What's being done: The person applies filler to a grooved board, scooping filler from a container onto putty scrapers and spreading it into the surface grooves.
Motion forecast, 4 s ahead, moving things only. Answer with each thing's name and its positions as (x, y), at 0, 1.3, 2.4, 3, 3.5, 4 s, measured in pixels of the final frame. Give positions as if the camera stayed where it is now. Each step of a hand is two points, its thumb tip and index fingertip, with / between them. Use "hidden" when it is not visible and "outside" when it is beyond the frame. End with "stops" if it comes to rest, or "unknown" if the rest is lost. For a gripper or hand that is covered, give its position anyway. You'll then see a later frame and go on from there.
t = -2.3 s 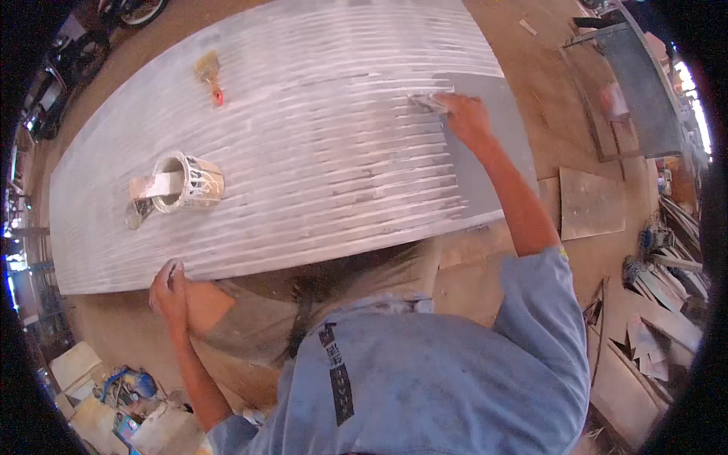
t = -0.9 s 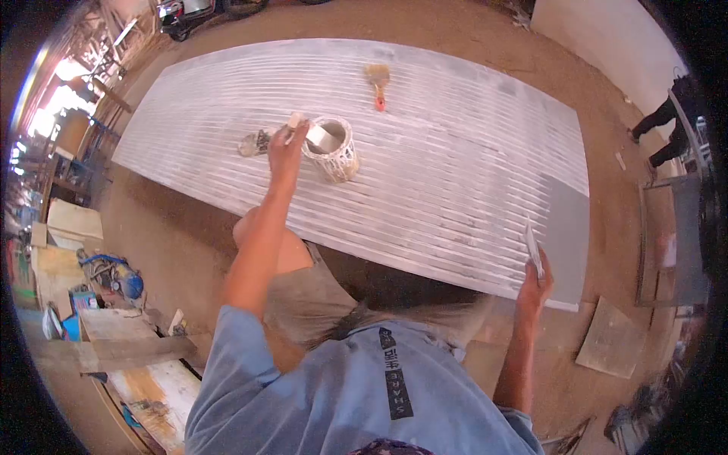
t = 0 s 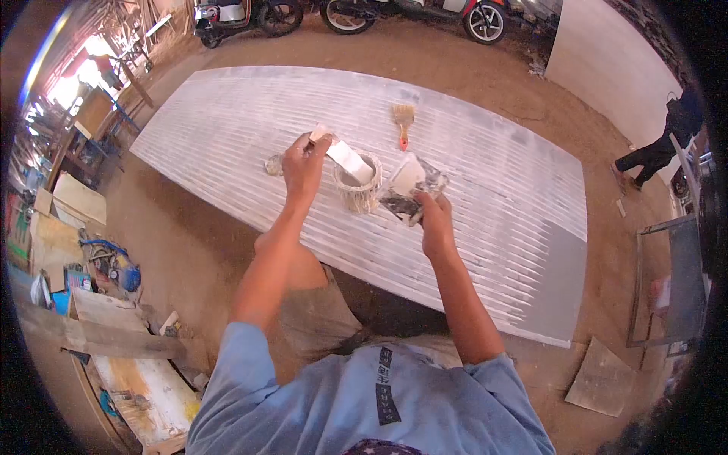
wide filler-stained scraper blade: (412, 189) (370, 200) (542, 223) (538, 256) (534, 290) (521, 323)
left hand: (327, 138)/(327, 140) (350, 161)/(345, 146) (289, 196)/(278, 184) (283, 184)/(276, 176) (283, 178)/(280, 174) (298, 190)/(292, 189)
right hand: (418, 192)/(411, 189) (375, 208)/(369, 202) (549, 235)/(545, 221) (545, 272)/(541, 253) (541, 308)/(537, 285) (524, 342)/(524, 320)

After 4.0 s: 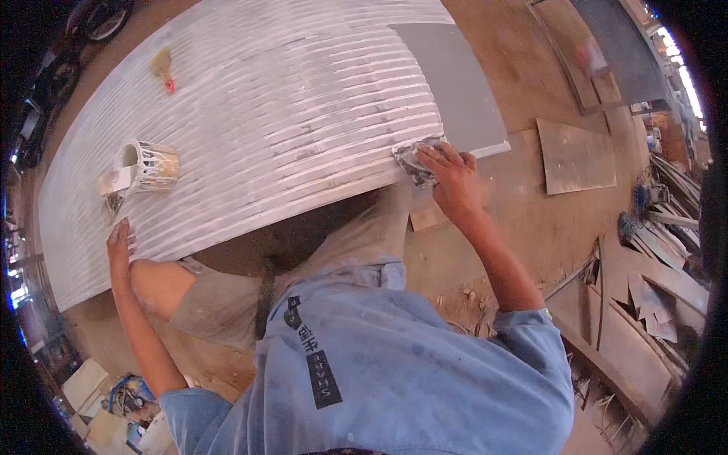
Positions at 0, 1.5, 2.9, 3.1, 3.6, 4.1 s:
wide filler-stained scraper blade: (420, 160) (410, 63) (456, 89) (386, 53) (358, 43) (368, 87)
left hand: (124, 222)/(127, 221) (129, 237)/(127, 235) (133, 244)/(130, 242) stops
right hand: (441, 179)/(420, 154) (432, 77)/(412, 58) (476, 110)/(463, 80) (409, 60)/(391, 43) (377, 46)/(366, 39) (392, 96)/(375, 81)

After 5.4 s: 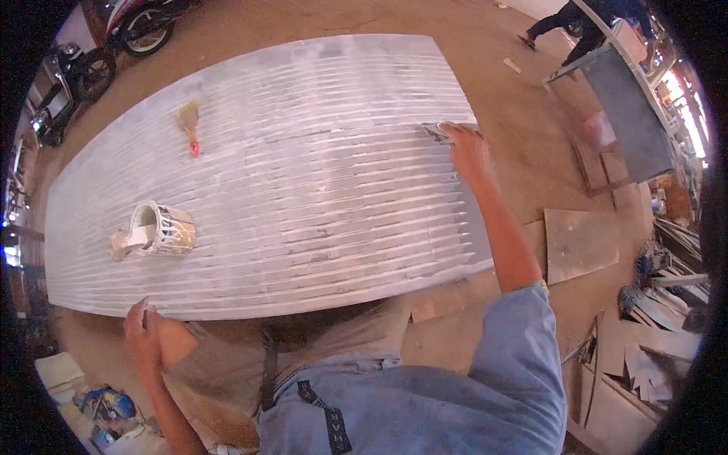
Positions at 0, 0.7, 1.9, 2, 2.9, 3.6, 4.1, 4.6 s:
wide filler-stained scraper blade: (438, 133) (446, 169) (474, 241) (473, 220) (466, 249) (471, 279) (355, 247) (249, 229)
left hand: (147, 312)/(141, 302) (148, 306)/(143, 297) (150, 308)/(144, 298) (151, 309)/(145, 299) (151, 307)/(145, 299) (153, 305)/(142, 289) (120, 235)/(117, 229) (118, 231)/(121, 230)
right hand: (457, 142)/(444, 124) (469, 179)/(452, 161) (494, 252)/(483, 230) (497, 238)/(485, 216) (483, 264)/(467, 239) (492, 289)/(478, 268) (377, 274)/(360, 248) (258, 251)/(258, 231)

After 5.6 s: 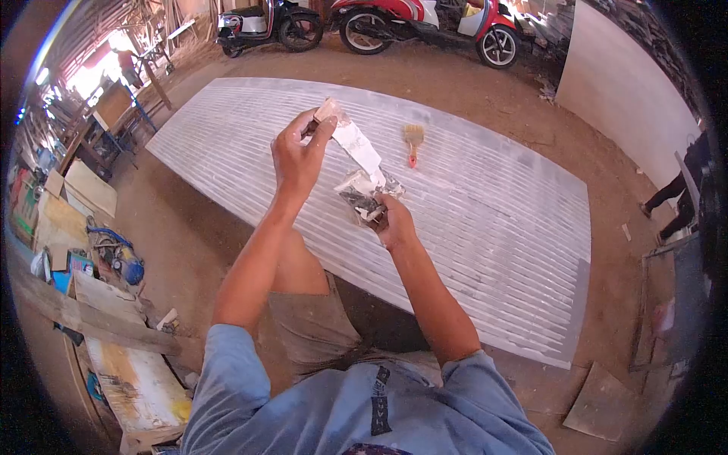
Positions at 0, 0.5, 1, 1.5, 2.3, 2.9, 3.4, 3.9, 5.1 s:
wide filler-stained scraper blade: (369, 193) (376, 197) (417, 205) (571, 269) (582, 264) (581, 274) (578, 268) (579, 265) (587, 274)
narrow putty spatula: (351, 139) (368, 166) (356, 163) (350, 170) stops
left hand: (331, 120)/(325, 111) (360, 161)/(355, 144) (356, 161)/(353, 151) (338, 167)/(329, 158) (282, 198)/(274, 188) (276, 198)/(270, 189) (276, 199)/(273, 194) (280, 202)/(274, 195) (284, 205)/(280, 200)
right hand: (378, 193)/(372, 192) (375, 199)/(373, 195) (423, 216)/(415, 210) (576, 278)/(577, 265) (587, 280)/(585, 263) (586, 291)/(585, 271) (583, 282)/(583, 264) (585, 276)/(585, 260) (592, 285)/(592, 269)

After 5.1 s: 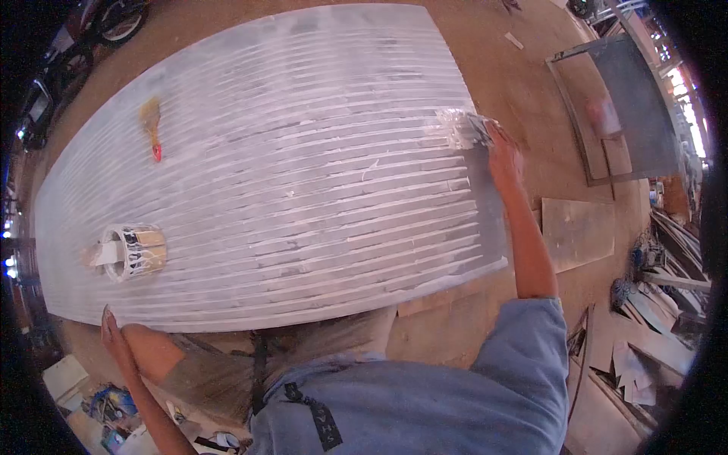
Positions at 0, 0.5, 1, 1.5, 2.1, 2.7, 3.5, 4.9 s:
wide filler-stained scraper blade: (480, 130) (470, 139) (481, 168) (477, 175) (471, 166) (494, 217) (481, 204) (508, 259)
left hand: (108, 315)/(107, 307) (108, 310)/(108, 302) (107, 314)/(106, 303) (109, 317)/(106, 306) (111, 318)/(109, 309) (110, 314)/(108, 303) (111, 309)/(109, 299) (121, 301)/(119, 293)
right hand: (495, 143)/(486, 121) (496, 153)/(477, 132) (504, 188)/(486, 161) (490, 194)/(483, 165) (495, 180)/(476, 157) (514, 236)/(497, 210) (508, 220)/(492, 192) (521, 282)/(518, 250)

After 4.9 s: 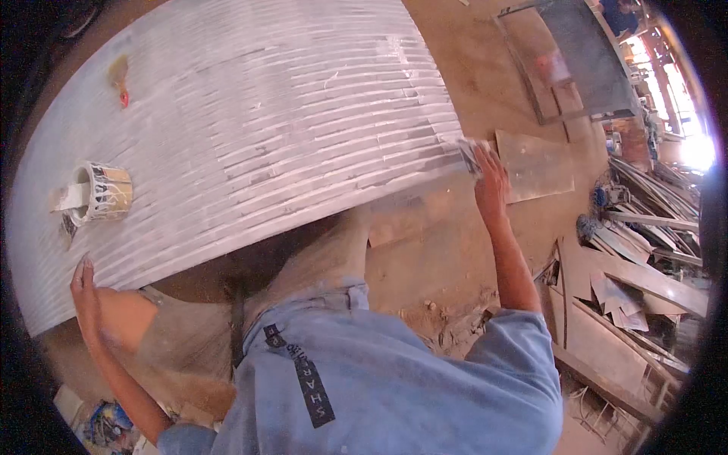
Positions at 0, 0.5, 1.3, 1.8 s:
wide filler-stained scraper blade: (471, 156) (461, 167) (428, 89) (400, 53)
right hand: (489, 178)/(480, 146) (484, 185)/(465, 158) (452, 105)/(437, 80) (421, 59)/(406, 48)

